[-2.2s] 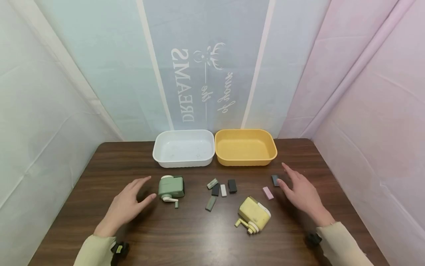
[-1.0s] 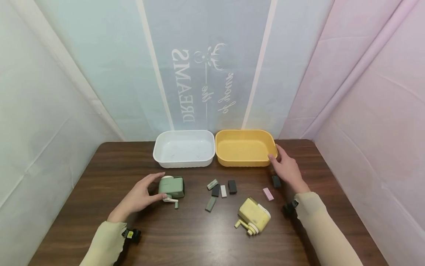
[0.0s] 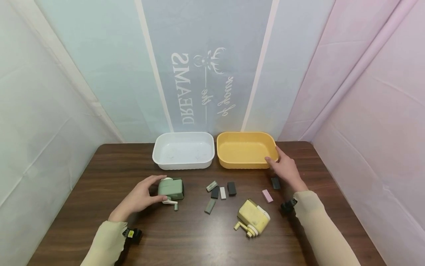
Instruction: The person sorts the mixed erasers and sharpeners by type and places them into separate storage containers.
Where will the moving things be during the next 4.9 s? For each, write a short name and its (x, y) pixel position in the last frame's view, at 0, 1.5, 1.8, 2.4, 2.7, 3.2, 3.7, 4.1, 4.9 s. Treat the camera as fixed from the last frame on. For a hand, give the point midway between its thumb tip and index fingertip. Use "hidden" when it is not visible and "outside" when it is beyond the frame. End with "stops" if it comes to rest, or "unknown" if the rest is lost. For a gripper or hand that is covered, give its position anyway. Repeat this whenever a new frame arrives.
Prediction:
green pencil sharpener: (171, 188) (168, 185) (165, 182) (162, 169) (163, 162) (165, 153) (172, 145) (173, 142) (175, 150)
left hand: (168, 188) (163, 187) (161, 183) (156, 169) (157, 162) (160, 153) (166, 145) (168, 142) (172, 149)

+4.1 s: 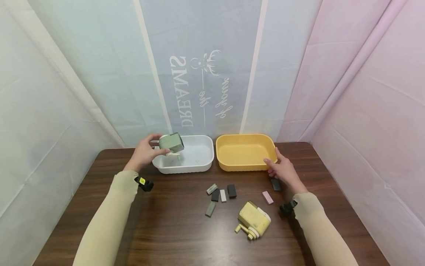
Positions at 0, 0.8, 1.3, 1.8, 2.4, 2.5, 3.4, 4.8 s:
green pencil sharpener: (171, 143) (174, 150) stops
left hand: (167, 144) (172, 151) (175, 153) (175, 151) (183, 153) (188, 155) (237, 200) (251, 217)

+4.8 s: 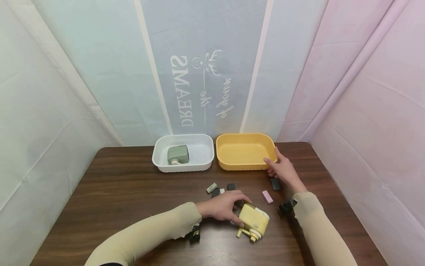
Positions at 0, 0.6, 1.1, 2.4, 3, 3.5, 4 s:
yellow pencil sharpener: (254, 219) (252, 214) (243, 194) (201, 148) (197, 140) (199, 142) (201, 147)
left hand: (252, 217) (250, 211) (239, 192) (198, 148) (194, 141) (195, 141) (198, 147)

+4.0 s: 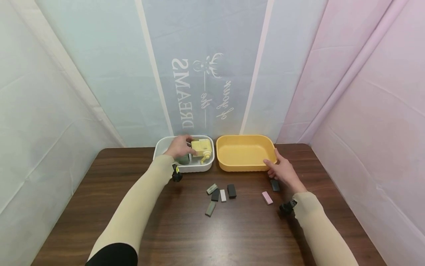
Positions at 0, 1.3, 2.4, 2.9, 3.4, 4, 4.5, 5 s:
left hand: (198, 148) (196, 146) (168, 146) (148, 156) (149, 158) (158, 157) (163, 157) (164, 157)
right hand: (275, 154) (275, 154) (279, 153) (286, 161) (287, 170) (284, 178) (280, 182) (279, 186)

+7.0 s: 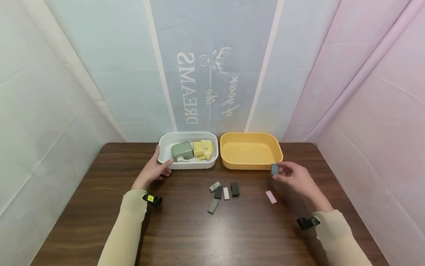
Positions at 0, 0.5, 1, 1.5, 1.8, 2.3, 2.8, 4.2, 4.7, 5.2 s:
dark blue-gray eraser: (275, 169) (269, 163) (266, 157) (261, 150) (257, 145) (252, 137) (242, 138) (230, 150) stops
right hand: (280, 171) (273, 165) (270, 159) (265, 151) (261, 146) (256, 138) (245, 139) (234, 149) (235, 145) (238, 141)

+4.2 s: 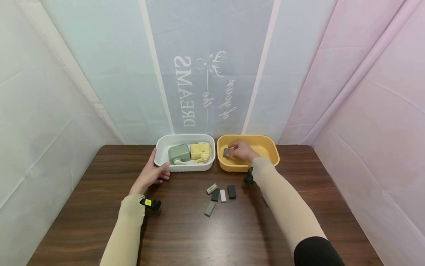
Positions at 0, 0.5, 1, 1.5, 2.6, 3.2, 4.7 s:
right hand: (231, 151) (231, 148) (234, 143) (246, 158) (273, 196) (272, 202) (272, 202)

